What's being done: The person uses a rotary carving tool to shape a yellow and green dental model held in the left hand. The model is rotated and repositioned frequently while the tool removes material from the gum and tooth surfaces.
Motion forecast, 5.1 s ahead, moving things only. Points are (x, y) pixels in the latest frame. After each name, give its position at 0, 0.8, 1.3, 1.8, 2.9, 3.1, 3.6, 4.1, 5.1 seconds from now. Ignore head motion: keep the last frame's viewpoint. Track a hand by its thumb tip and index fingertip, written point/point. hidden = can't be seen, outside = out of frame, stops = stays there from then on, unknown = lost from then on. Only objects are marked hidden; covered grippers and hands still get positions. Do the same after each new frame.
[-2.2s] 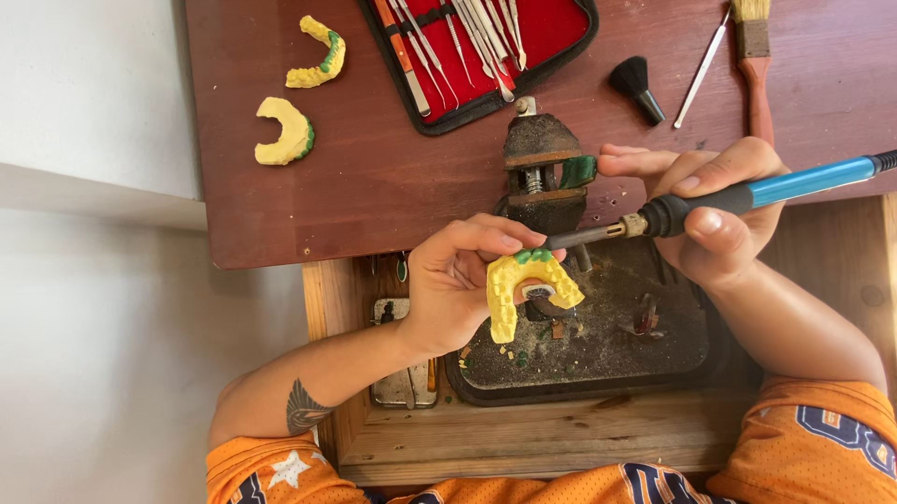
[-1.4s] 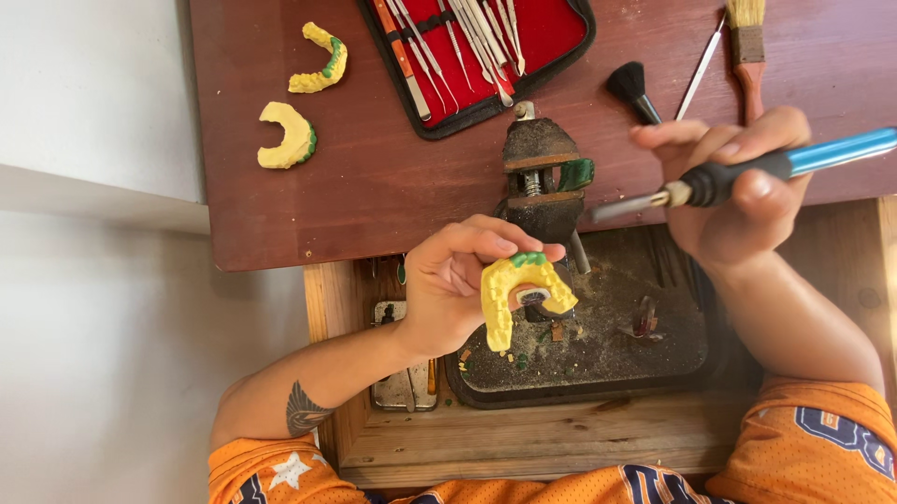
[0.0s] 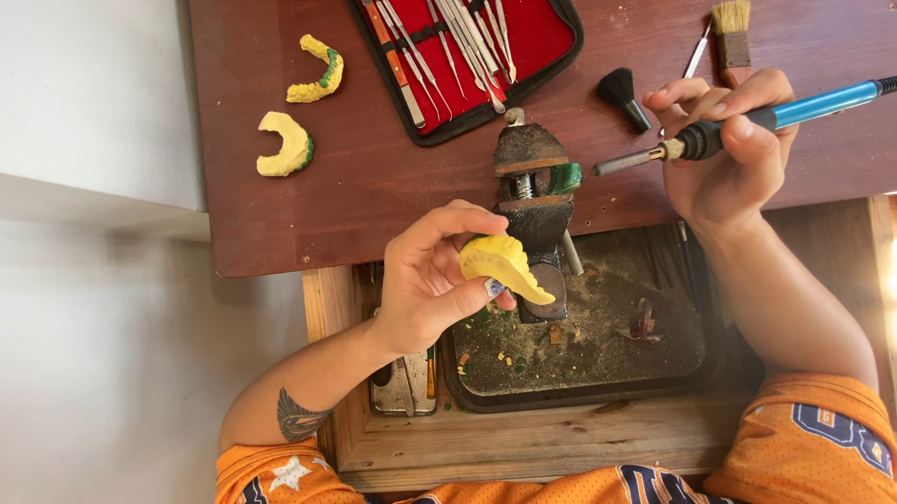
yellow dental model with green wax: (502, 265) (515, 284) (502, 285) (519, 307) (503, 301) stops
blue pen-shaped electric carving tool: (750, 123) (750, 122) (775, 159) (732, 231) (719, 230) stops
left hand: (499, 288)/(501, 233) (511, 308)/(511, 264) (513, 308)/(511, 259) (511, 319)/(515, 297) (516, 319)/(521, 288) stops
right hand: (731, 127)/(726, 115) (729, 126)/(725, 116) (777, 171)/(755, 146) (709, 256)/(696, 225) (696, 246)/(685, 222) stops

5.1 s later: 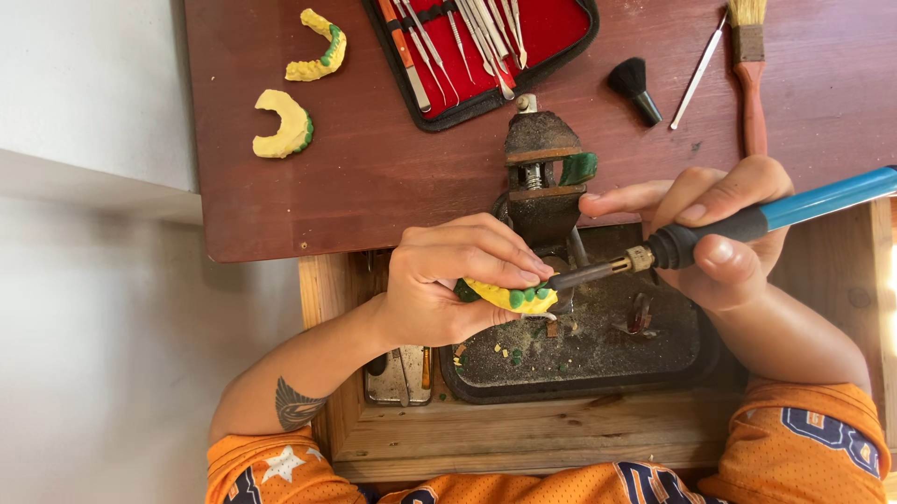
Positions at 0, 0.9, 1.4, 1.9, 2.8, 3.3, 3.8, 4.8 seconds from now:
yellow dental model with green wax: (513, 297) (513, 297) (513, 299) (514, 299) (515, 299) (519, 293) (515, 295) (535, 290)
blue pen-shaped electric carving tool: (734, 227) (734, 226) (735, 227) (734, 227) (740, 217) (777, 192) (775, 189) (767, 112)
right hand: (710, 248)/(700, 219) (710, 242)/(698, 217) (712, 249)/(699, 220) (711, 247)/(698, 217) (716, 231)/(703, 209) (764, 201)/(741, 184) (763, 196)/(744, 180) (749, 99)/(740, 110)

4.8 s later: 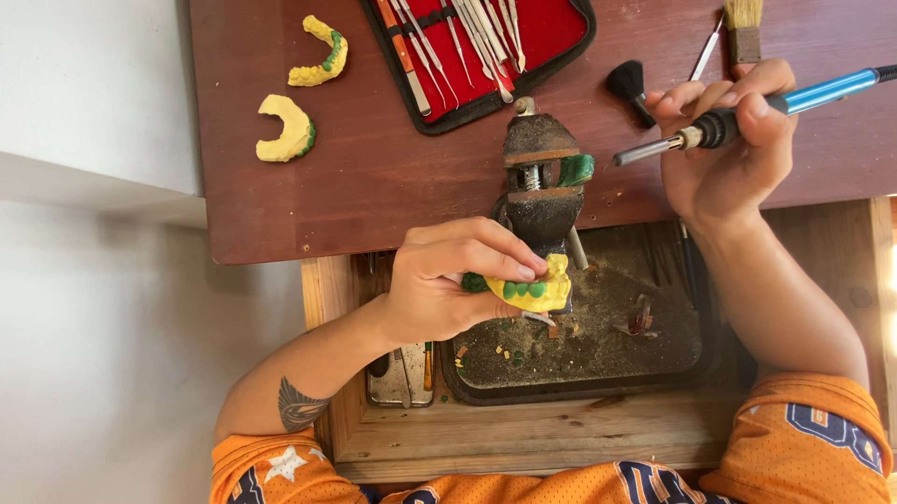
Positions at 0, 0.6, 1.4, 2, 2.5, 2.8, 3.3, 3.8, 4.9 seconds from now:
yellow dental model with green wax: (533, 290) (542, 281) (532, 294) (500, 258) (526, 260) stops
blue pen-shaped electric carving tool: (761, 113) (756, 115) (756, 115) (786, 118) (732, 196) (726, 202) (784, 133) (773, 132) (775, 132)
left hand: (526, 310)/(528, 278) (530, 290)/(529, 265) (528, 335)/(529, 330) (493, 273)/(489, 226) (522, 280)/(497, 241) stops
right hand: (743, 101)/(735, 112) (735, 104)/(732, 107) (736, 103)/(732, 111) (768, 100)/(760, 109) (717, 207)/(706, 181) (706, 218)/(704, 191) (768, 120)/(767, 121) (753, 121)/(757, 119) (753, 127)/(759, 120)

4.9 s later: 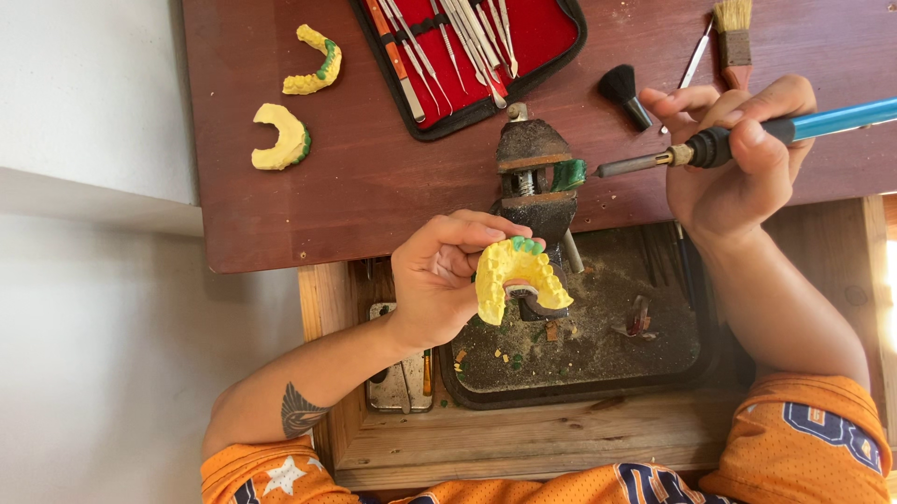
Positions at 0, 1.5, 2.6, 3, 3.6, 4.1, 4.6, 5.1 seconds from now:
blue pen-shaped electric carving tool: (762, 134) (708, 218) (710, 216) stops
right hand: (741, 130)/(746, 123) (686, 234)/(691, 205) (688, 231)/(693, 203) (687, 230)/(692, 204) (686, 229)/(691, 201) stops

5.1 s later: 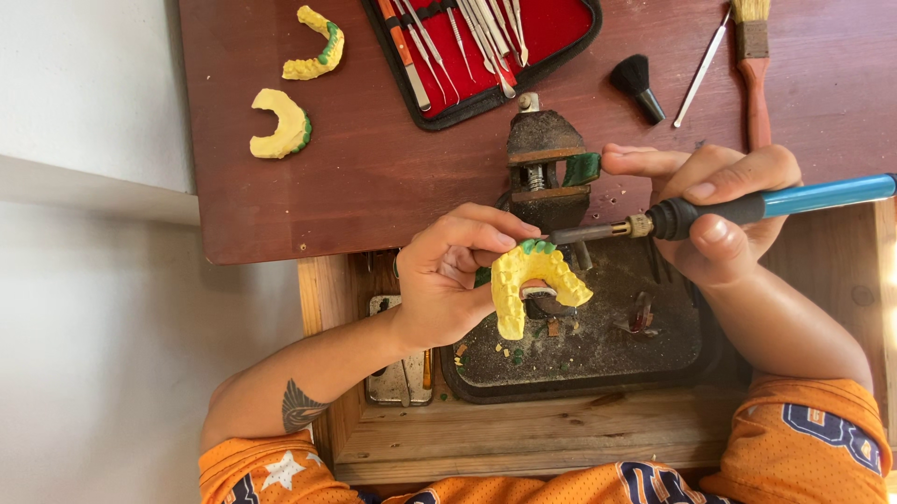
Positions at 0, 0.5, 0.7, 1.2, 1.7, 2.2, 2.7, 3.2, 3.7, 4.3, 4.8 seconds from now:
yellow dental model with green wax: (533, 267) (533, 267) (531, 265) (516, 261) (519, 283) (516, 295) (523, 300) (527, 326) (524, 340) (517, 336) (529, 320)
blue pen-shaped electric carving tool: (732, 210) (734, 209) (752, 199) (801, 93) (794, 87) (792, 91) (791, 93) (790, 95) (790, 95) (787, 102) (773, 113)
left hand: (534, 288)/(510, 246) (533, 289)/(510, 247) (528, 278)/(508, 242) (519, 293)/(518, 226) (534, 292)/(524, 255) (521, 278)/(525, 271) (522, 308)/(527, 314) (512, 322)/(508, 329) (526, 325)/(492, 334) (530, 316)/(487, 327) (520, 307)/(503, 318)
right hand: (704, 222)/(710, 196) (709, 219)/(713, 193) (736, 208)/(731, 184) (781, 109)/(794, 69) (790, 93)/(781, 73) (791, 95)/(778, 79) (792, 98)/(775, 82) (788, 99)/(773, 84) (787, 99)/(772, 84) (788, 109)/(771, 89) (762, 120)/(752, 103)

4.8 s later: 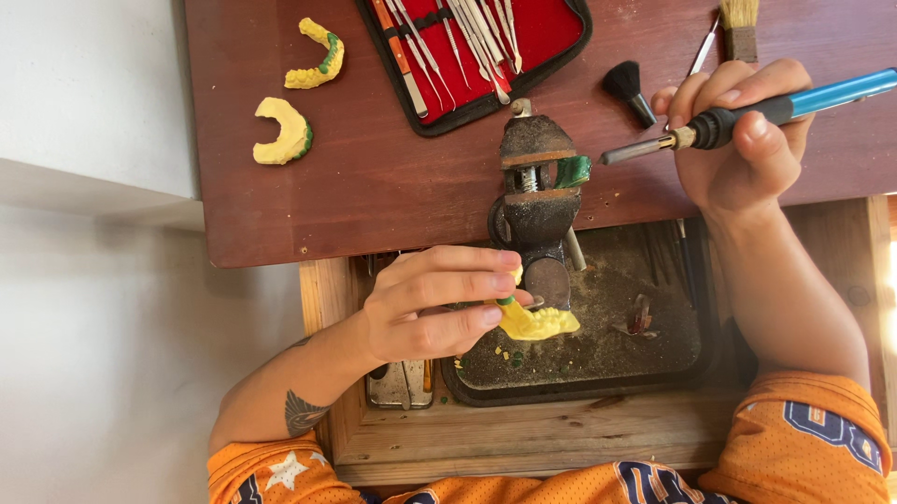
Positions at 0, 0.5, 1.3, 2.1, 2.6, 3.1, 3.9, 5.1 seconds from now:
blue pen-shaped electric carving tool: (757, 115) (756, 116) (761, 112) (712, 239) (706, 241) stops
right hand: (747, 122)/(737, 106) (742, 123)/(737, 105) (743, 120)/(736, 103) (701, 272)/(684, 234) (693, 275)/(680, 238) stops

